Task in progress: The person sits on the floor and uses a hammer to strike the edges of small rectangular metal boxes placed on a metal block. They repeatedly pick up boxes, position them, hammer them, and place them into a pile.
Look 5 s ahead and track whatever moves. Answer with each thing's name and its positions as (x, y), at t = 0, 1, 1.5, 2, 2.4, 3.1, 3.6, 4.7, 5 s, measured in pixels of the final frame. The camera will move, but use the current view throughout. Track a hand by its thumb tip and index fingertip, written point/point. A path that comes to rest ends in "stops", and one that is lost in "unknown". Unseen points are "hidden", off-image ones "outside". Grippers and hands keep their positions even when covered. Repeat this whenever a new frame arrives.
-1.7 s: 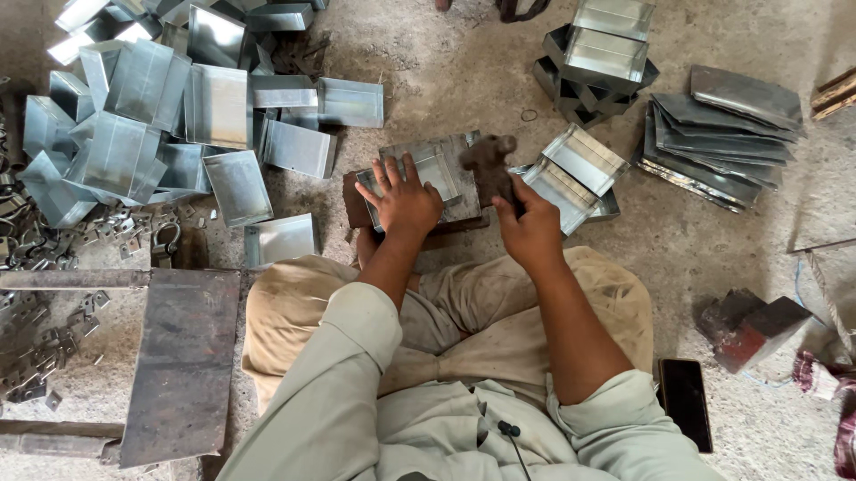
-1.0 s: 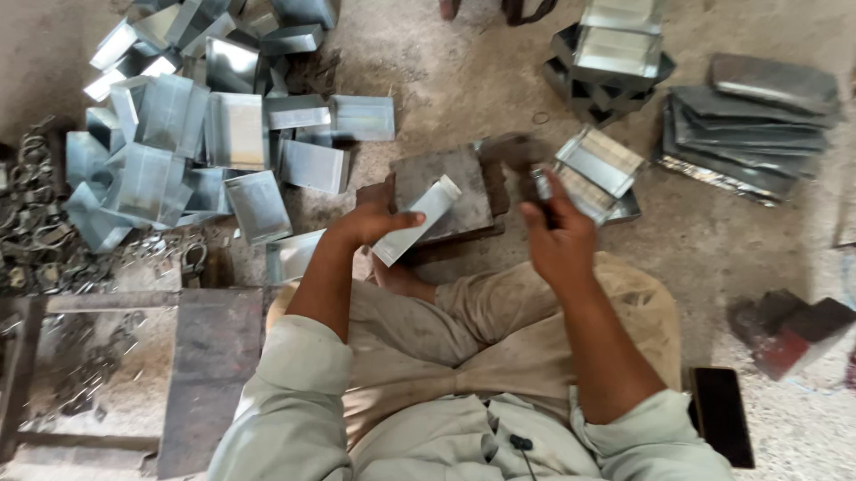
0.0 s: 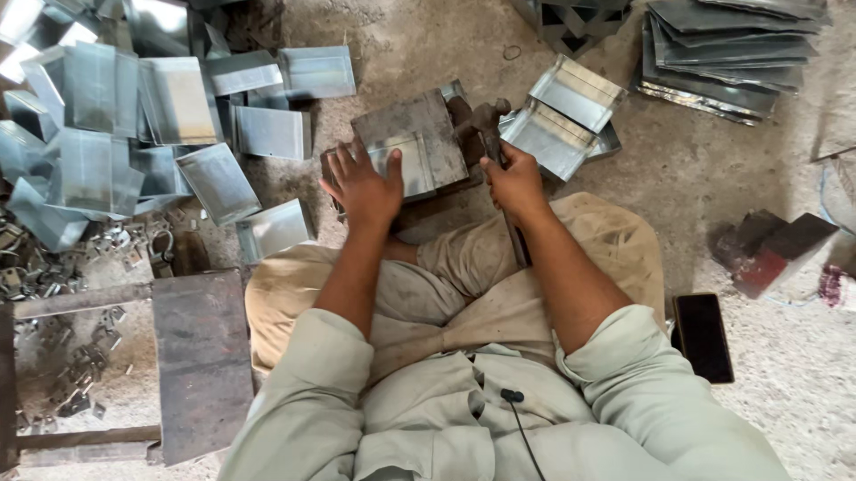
metal hammer: (494, 154) (569, 119) (487, 147) (468, 151) (468, 158) (486, 166) (490, 163) (512, 169) (473, 182)
small rectangular metal box: (392, 170) (379, 170) (381, 170) (385, 165) (387, 166) (393, 167) (396, 165) (394, 147) (395, 144)
left hand: (402, 159)/(356, 136) (380, 172)/(384, 154) (384, 175)/(386, 157) (385, 170)/(388, 153) (390, 173)/(390, 154) (408, 173)/(378, 132) (401, 207)/(374, 132) (418, 194)/(350, 122) (421, 195)/(352, 125)
right hand: (482, 162)/(483, 145) (537, 149)/(559, 111) (482, 173)/(497, 129) (465, 176)/(473, 139) (468, 179)/(474, 147) (477, 179)/(487, 155) (483, 179)/(493, 154) (483, 198)/(499, 152) (460, 203)/(468, 167)

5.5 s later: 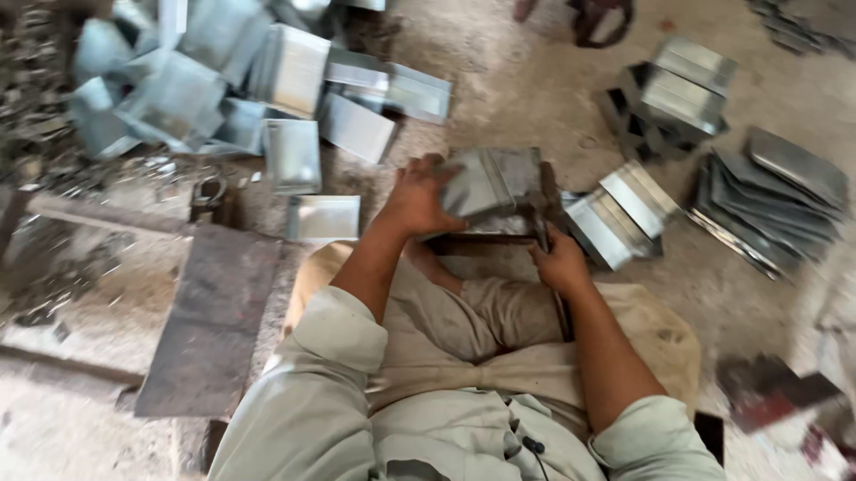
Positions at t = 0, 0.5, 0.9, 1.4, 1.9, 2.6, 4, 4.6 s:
metal hammer: (543, 240) (534, 244) (534, 244) (534, 244) (534, 244) (656, 186) outside (612, 111)
small rectangular metal box: (605, 228) (605, 228) (587, 213) (602, 202) (487, 184) (476, 182) (533, 179) (537, 176)
left hand: (459, 228)/(460, 168) (327, 78)/(286, 25) (452, 187)/(441, 166) (447, 178)/(438, 168) (458, 180)/(466, 171) (498, 182)/(508, 169) (501, 178)/(495, 152) (505, 176)/(498, 153)
right hand: (530, 245)/(538, 221) (576, 215)/(596, 202) (576, 240)/(581, 226) (582, 228)/(588, 221) (595, 208)/(605, 190) (637, 196)/(651, 180) (813, 194)/outside (607, 153)/(625, 108)

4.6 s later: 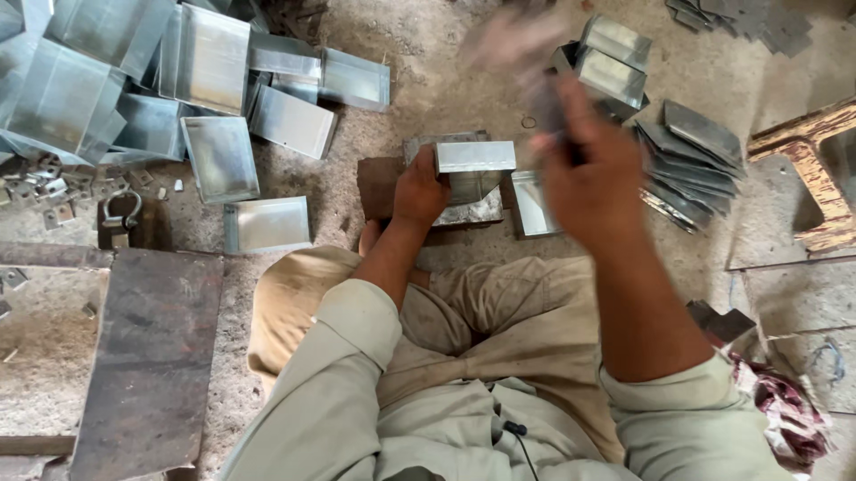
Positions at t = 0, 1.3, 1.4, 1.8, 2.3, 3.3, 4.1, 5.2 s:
metal hammer: (546, 104) (806, 60) (768, 94) (570, 76) (487, 148) (508, 196) (494, 202) (499, 213)
small rectangular metal box: (473, 170) (474, 172) (474, 172) (472, 170) (462, 170) (421, 177) (415, 176) (428, 188)
left hand: (442, 172)/(433, 149) (441, 174)/(433, 152) (443, 172)/(435, 152) (441, 171)/(431, 150) (436, 172)/(427, 153) (429, 172)/(438, 165) (423, 174)/(432, 158) (454, 182)/(410, 151)
right hand: (547, 145)/(559, 101) (656, 83)/(660, 75) (601, 109)/(601, 109) (544, 133)/(576, 81) (502, 182)/(505, 141) (520, 215)/(525, 188) (504, 223)/(507, 197) (498, 228)/(496, 225)

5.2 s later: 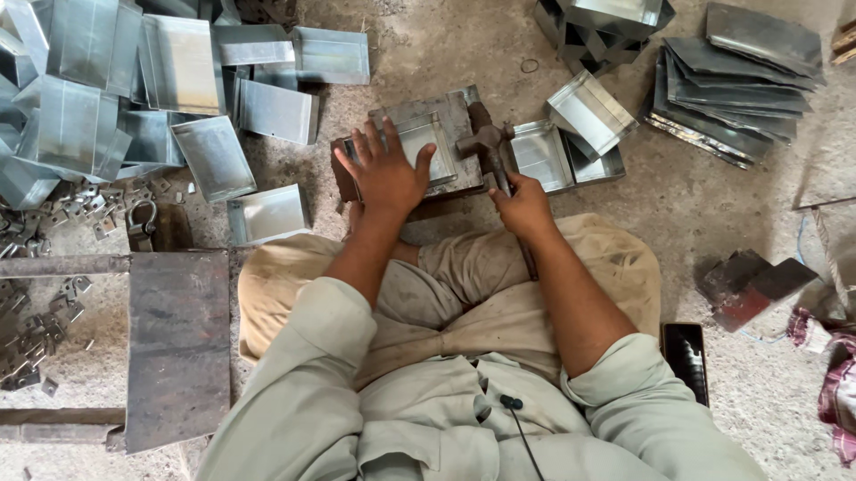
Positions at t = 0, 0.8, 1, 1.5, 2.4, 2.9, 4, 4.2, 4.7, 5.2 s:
metal hammer: (498, 171) (506, 164) (507, 164) (566, 123) (797, 123) (468, 80) (489, 142) (484, 146) (739, 74) (609, 72)
small rectangular metal box: (408, 156) (367, 172) (366, 174) (385, 144) (449, 130) (457, 125) (447, 132) (450, 134) (445, 140) (443, 138)
left hand: (433, 147)/(386, 118) (364, 173)/(319, 152) (345, 171)/(334, 152) (396, 137)/(401, 125) (420, 149)/(398, 121) (425, 146)/(408, 119) (425, 135)/(409, 123) (421, 137)/(408, 125) (420, 140)/(411, 127) (421, 144)/(397, 117)
right hand: (490, 190)/(491, 186) (493, 184)/(497, 190) (494, 185)/(497, 190) (535, 153)/(566, 114) (721, 107)/(726, 90) (438, 137)/(439, 90) (467, 176)/(477, 143) (472, 179)/(480, 143) (642, 115)/(677, 80) (586, 117)/(605, 79)

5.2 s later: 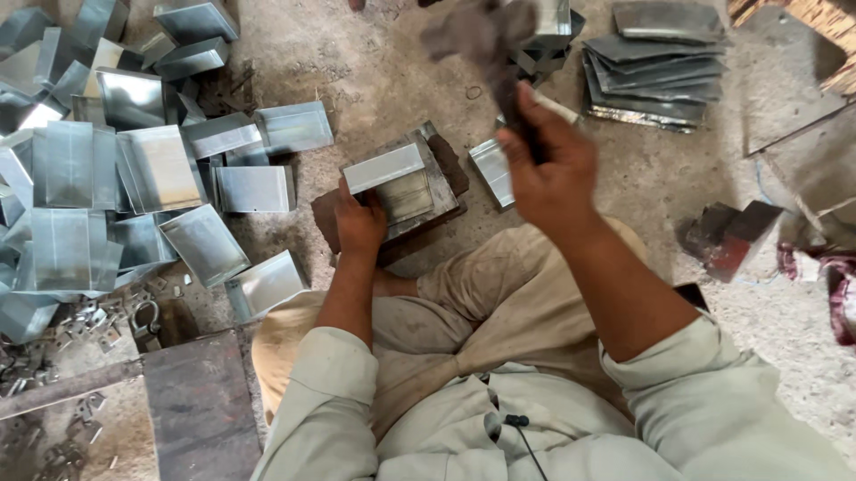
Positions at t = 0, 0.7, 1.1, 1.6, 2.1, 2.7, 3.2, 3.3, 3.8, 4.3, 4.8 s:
metal hammer: (508, 96) (459, 155) (465, 150) (443, 178) (451, 177) (433, 196) (429, 218) (428, 221) (410, 240) stops
small rectangular metal box: (391, 183) (386, 183) (352, 197) (356, 199) (371, 201) (356, 239) (287, 222) (172, 148) hidden hidden hidden
small rectangular metal box: (555, 110) (555, 110) (555, 110) (555, 110) (555, 110) (555, 110) (555, 110) (555, 110) (497, 125) (514, 128) (510, 132)
left hand: (372, 193)/(343, 175) (366, 186)/(346, 168) (356, 185)/(360, 174) (340, 187)/(343, 174) (369, 244)/(335, 174) (358, 232)/(330, 216) (280, 254)/(258, 204) (180, 202)/(148, 154) (282, 214)/(262, 206) (299, 206)/(288, 200) (304, 208)/(296, 204)
right hand: (491, 140)/(495, 107) (477, 185)/(479, 158) (475, 185)/(484, 152) (453, 202)/(454, 176) (462, 201)/(466, 177) (440, 217)/(442, 194) (440, 231)/(441, 200) (442, 227)/(446, 196) (491, 158)/(504, 139) (510, 161)/(515, 157) (500, 159)/(505, 159)

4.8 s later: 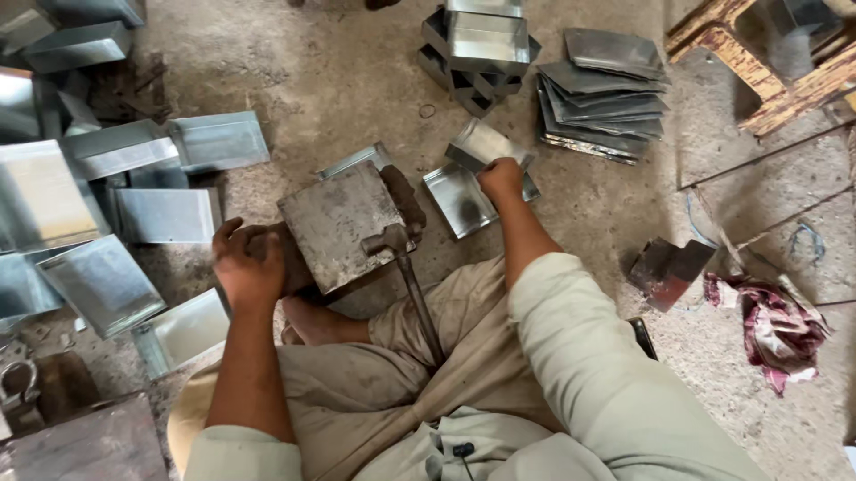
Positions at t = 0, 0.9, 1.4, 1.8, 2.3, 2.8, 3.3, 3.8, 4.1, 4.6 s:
metal hammer: (408, 278) (422, 273) (544, 205) (457, 225) (475, 225) (446, 230) (439, 230) (436, 220) (437, 216) (469, 212)
small rectangular metal box: (488, 148) (321, 255) (336, 225) (337, 223) (337, 222) (332, 224) (337, 239) (332, 237) (333, 235) (335, 207)
left hand: (271, 235)/(261, 230) (295, 232)/(271, 212) (349, 229)/(345, 208) (345, 222)/(346, 206) (347, 221)/(347, 205) (344, 227)/(344, 208) (326, 223)/(328, 206) (358, 273)/(317, 198) (344, 280)/(319, 196) (372, 253)/(273, 182)
right hand: (477, 173)/(481, 174) (410, 250)/(421, 236) (507, 204)/(515, 183) (442, 213)/(444, 177) (453, 214)/(460, 173) (431, 226)/(431, 188) (428, 226)/(424, 203) (424, 221)/(426, 205) (426, 217)/(426, 204) (461, 203)/(466, 169)

